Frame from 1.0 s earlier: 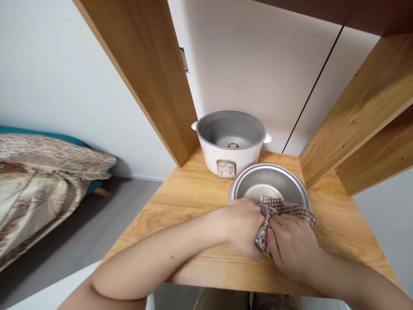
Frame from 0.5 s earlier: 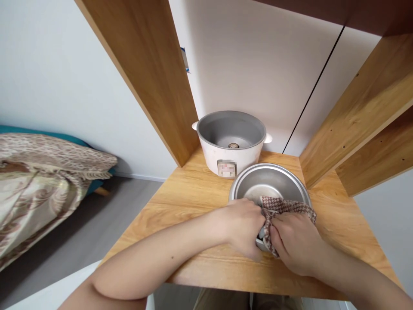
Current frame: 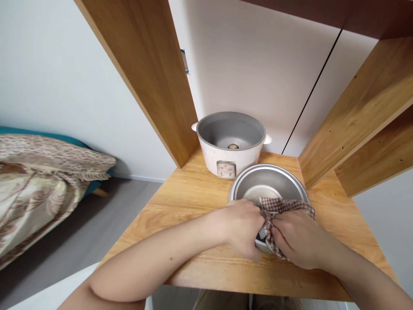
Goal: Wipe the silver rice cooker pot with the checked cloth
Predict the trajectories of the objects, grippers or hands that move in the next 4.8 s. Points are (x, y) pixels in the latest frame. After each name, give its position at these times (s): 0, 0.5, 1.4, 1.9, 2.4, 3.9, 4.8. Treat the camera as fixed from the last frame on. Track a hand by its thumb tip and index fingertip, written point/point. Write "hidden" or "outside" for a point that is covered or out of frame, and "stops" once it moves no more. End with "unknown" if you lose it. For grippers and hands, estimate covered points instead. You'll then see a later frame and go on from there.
right hand: (273, 228)/(280, 241) (272, 228)/(277, 241) (270, 230)/(270, 239) (270, 229)/(270, 238) (270, 230)/(272, 240) (269, 230)/(270, 240) (275, 227)/(277, 238)

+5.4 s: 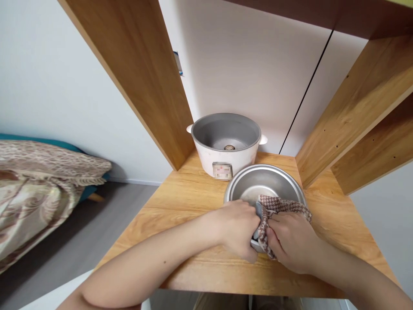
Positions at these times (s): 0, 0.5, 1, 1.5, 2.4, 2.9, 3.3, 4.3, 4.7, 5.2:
right hand: (268, 228)/(271, 239) (264, 232)/(266, 239) (268, 229)/(270, 240) (270, 228)/(272, 239) (266, 231)/(267, 240) (269, 230)/(270, 240) (268, 229)/(269, 239) (270, 228)/(269, 232) (264, 233)/(267, 237) (259, 238)/(269, 241)

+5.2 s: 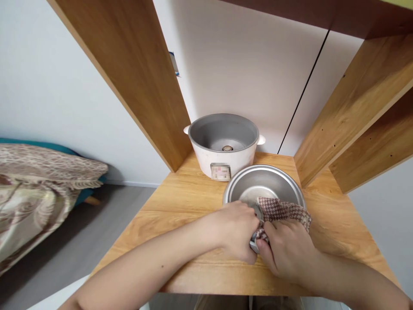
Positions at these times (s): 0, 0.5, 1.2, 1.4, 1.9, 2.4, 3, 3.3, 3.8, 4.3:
right hand: (258, 239)/(268, 242) (267, 233)/(273, 237) stops

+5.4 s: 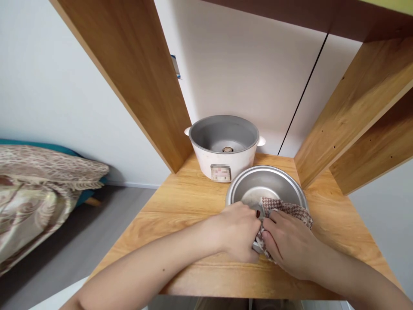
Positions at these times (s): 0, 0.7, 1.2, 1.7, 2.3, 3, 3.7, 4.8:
right hand: (264, 232)/(265, 236) (264, 228)/(264, 239) (264, 228)/(264, 237) (264, 232)/(265, 238) (265, 232)/(266, 238) (269, 231)/(271, 238) (273, 227)/(278, 237) (265, 231)/(264, 240)

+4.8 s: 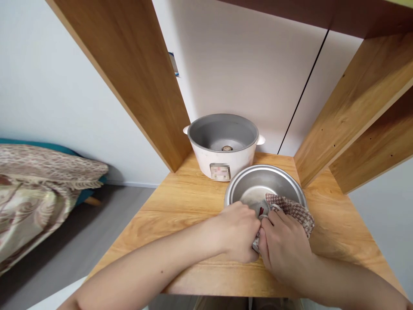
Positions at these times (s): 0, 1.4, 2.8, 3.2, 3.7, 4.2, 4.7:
right hand: (264, 230)/(264, 239) (266, 231)/(265, 238) (266, 231)/(269, 237) (267, 231)/(270, 236) (270, 229)/(273, 236) (265, 231)/(266, 237) (263, 233)/(264, 237)

